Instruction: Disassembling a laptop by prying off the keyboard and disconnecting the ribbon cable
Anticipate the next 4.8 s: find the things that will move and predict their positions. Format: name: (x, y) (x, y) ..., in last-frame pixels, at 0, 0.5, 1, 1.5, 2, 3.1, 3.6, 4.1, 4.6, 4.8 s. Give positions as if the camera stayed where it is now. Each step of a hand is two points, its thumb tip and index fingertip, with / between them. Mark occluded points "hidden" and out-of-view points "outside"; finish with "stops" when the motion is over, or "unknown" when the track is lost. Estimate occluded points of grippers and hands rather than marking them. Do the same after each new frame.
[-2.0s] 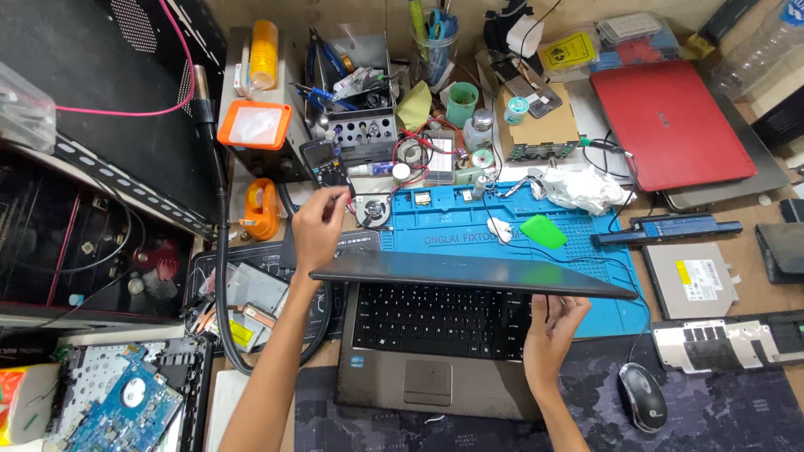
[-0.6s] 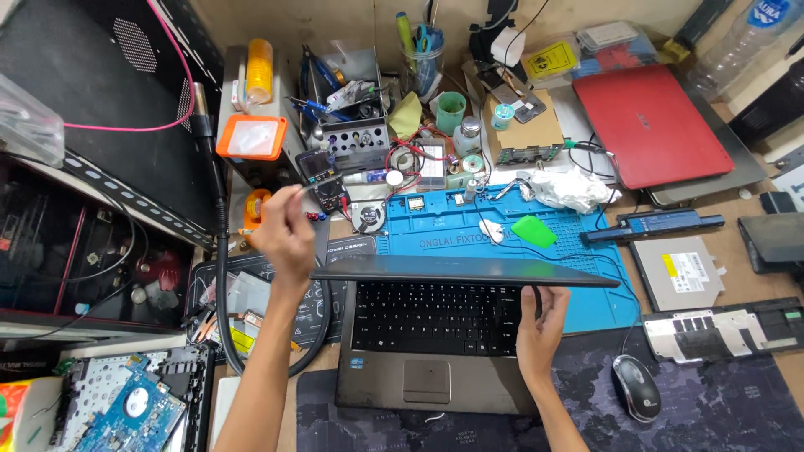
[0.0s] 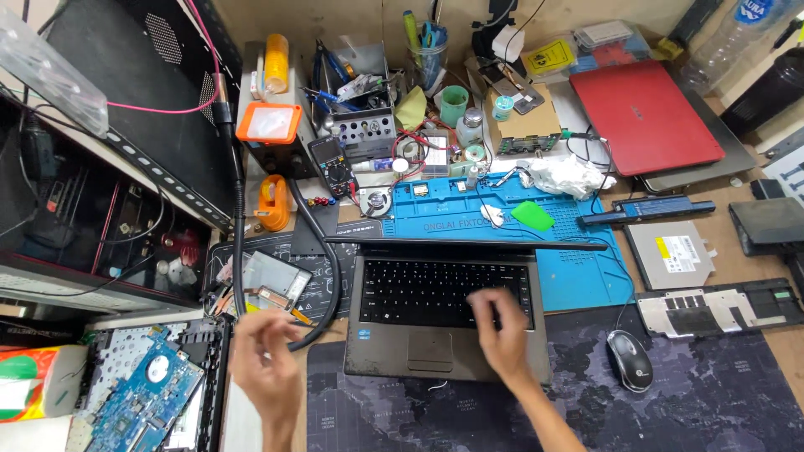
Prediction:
gray laptop with black keyboard: (446, 286) (446, 286) (446, 286) (445, 286) (444, 281) (449, 262) stops
thin metal pry tool: (299, 326) (388, 349) (491, 340) (500, 321) (497, 317) (494, 316) (514, 308) stops
left hand: (278, 321)/(283, 316) (366, 317)/(375, 324) (316, 281)/(333, 263) (331, 247)/(346, 223) (332, 228)/(344, 247) (364, 230)/(341, 208) (447, 288)/(445, 265) (453, 293)/(444, 267) stops
right hand: (479, 300)/(473, 302) (407, 380)/(404, 384) (453, 333)/(449, 331) (466, 312)/(459, 308) (465, 310)/(458, 308) (464, 310)/(456, 307) (483, 299)/(476, 295) stops

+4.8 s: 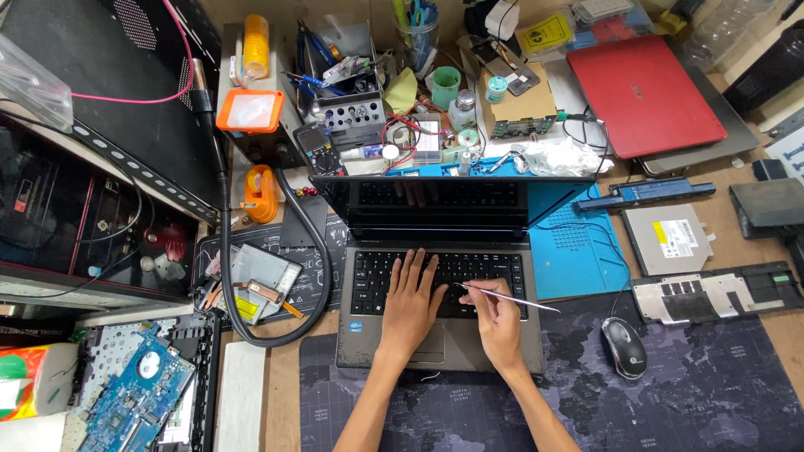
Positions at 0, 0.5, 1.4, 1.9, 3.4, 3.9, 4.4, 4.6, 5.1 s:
thin metal pry tool: (506, 298) (517, 296) (514, 260) (491, 296) (507, 235) (505, 233) (509, 252) (501, 259) (499, 260)
left hand: (446, 285)/(436, 258) (446, 285)/(435, 259) (462, 267)/(453, 250) (442, 274)/(446, 256) (443, 269)/(430, 248) (444, 269)/(430, 250) (440, 271)/(428, 251) (422, 270)/(413, 250) (398, 267)/(391, 248)
right hand: (476, 290)/(470, 286) (486, 286)/(481, 283) (497, 258)/(490, 254) (483, 275)/(476, 276) (492, 245)/(484, 242) (490, 243)/(483, 241) (489, 252)/(484, 249) (486, 256)/(479, 255) (485, 257)/(481, 256)

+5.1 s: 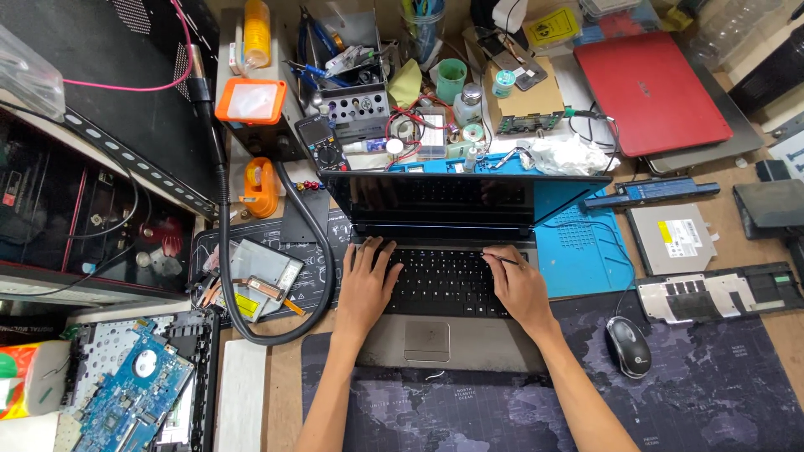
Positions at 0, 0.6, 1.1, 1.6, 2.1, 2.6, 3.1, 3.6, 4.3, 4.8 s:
thin metal pry tool: (504, 259) (508, 257) (507, 257) (504, 258) (494, 253) (485, 255) (484, 261) (479, 261) (440, 242) (408, 296)
left hand: (401, 265)/(394, 244) (400, 264)/(393, 244) (399, 264)/(393, 245) (399, 264)/(393, 245) (406, 270)/(403, 249) (353, 244)/(351, 234) (339, 196)/(352, 201) (364, 236)/(361, 227) (392, 267)/(401, 253) (382, 265)/(390, 254)
right hand: (489, 255)/(485, 254) (491, 255)/(488, 253) (489, 255)/(487, 255) (489, 255)/(486, 254) (466, 250)/(465, 248) (465, 249)/(459, 248) (460, 250)/(457, 252) (455, 251)/(455, 251) (418, 245)/(416, 243) (406, 277)/(401, 275)

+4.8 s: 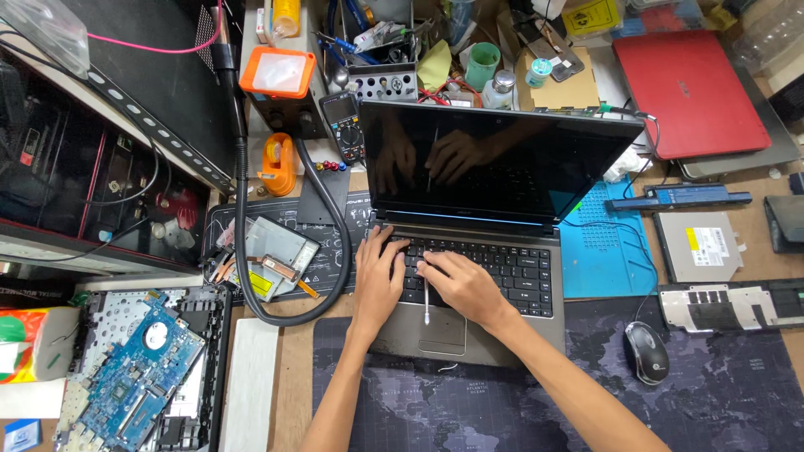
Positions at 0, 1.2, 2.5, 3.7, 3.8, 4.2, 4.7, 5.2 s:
thin metal pry tool: (426, 289) (463, 208) (471, 226) (426, 223) (421, 224) (384, 243) (379, 264) (412, 207)
left hand: (401, 255)/(409, 244) (395, 255)/(407, 243) (407, 253)/(407, 236) (368, 250)/(375, 232) stops
right hand: (426, 269)/(421, 266) (441, 220)/(438, 219) (445, 227)/(439, 231) (403, 228)/(405, 225) (398, 229)/(401, 227) (385, 246)/(389, 250) (382, 250)/(382, 254) (395, 219)/(393, 217)

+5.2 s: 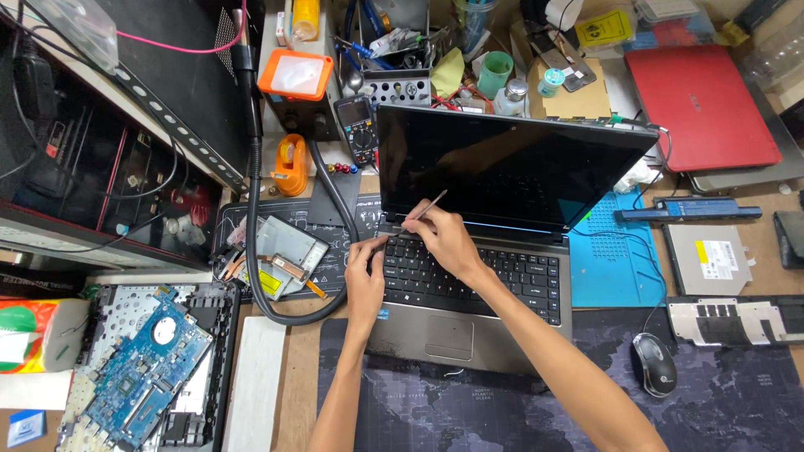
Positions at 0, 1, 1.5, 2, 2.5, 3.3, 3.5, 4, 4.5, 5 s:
thin metal pry tool: (423, 211) (427, 241) (428, 247) (444, 261) (603, 289) (620, 274) (625, 276) (617, 279) (589, 252) (589, 252)
left hand: (378, 253)/(387, 236) (371, 258)/(380, 232) (373, 259)/(382, 234) (373, 257)/(385, 236) (480, 267)/(480, 242) (502, 249)/(481, 250) stops
right hand: (406, 222)/(404, 220) (402, 248)/(404, 245) (403, 249)/(403, 249) (420, 258)/(416, 255) (585, 280)/(582, 282) (597, 264)/(595, 269) (604, 266)/(600, 272) (618, 271)/(600, 281) (588, 272)/(593, 267) (545, 252)/(546, 251)

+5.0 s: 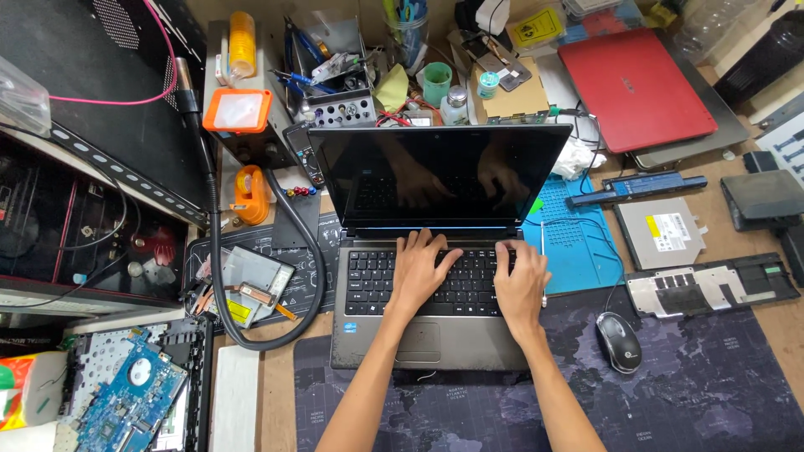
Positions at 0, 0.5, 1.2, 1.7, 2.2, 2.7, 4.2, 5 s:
thin metal pry tool: (543, 245) (543, 245) (543, 245) (543, 245) (543, 245) (543, 245) (543, 245) (509, 260)
left hand: (461, 249)/(441, 254) (455, 254)/(436, 254) (439, 253)/(424, 254) (432, 251)/(418, 253) (434, 248)/(420, 253) (433, 248)/(420, 254) (428, 251)/(419, 254) (418, 260)/(419, 253)
right hand: (499, 246)/(502, 245) (500, 247)/(502, 251) (504, 249)/(512, 263) (502, 250)/(511, 266) (505, 250)/(513, 264) (507, 247)/(511, 264) (538, 277)/(549, 259) (506, 260)/(506, 248)

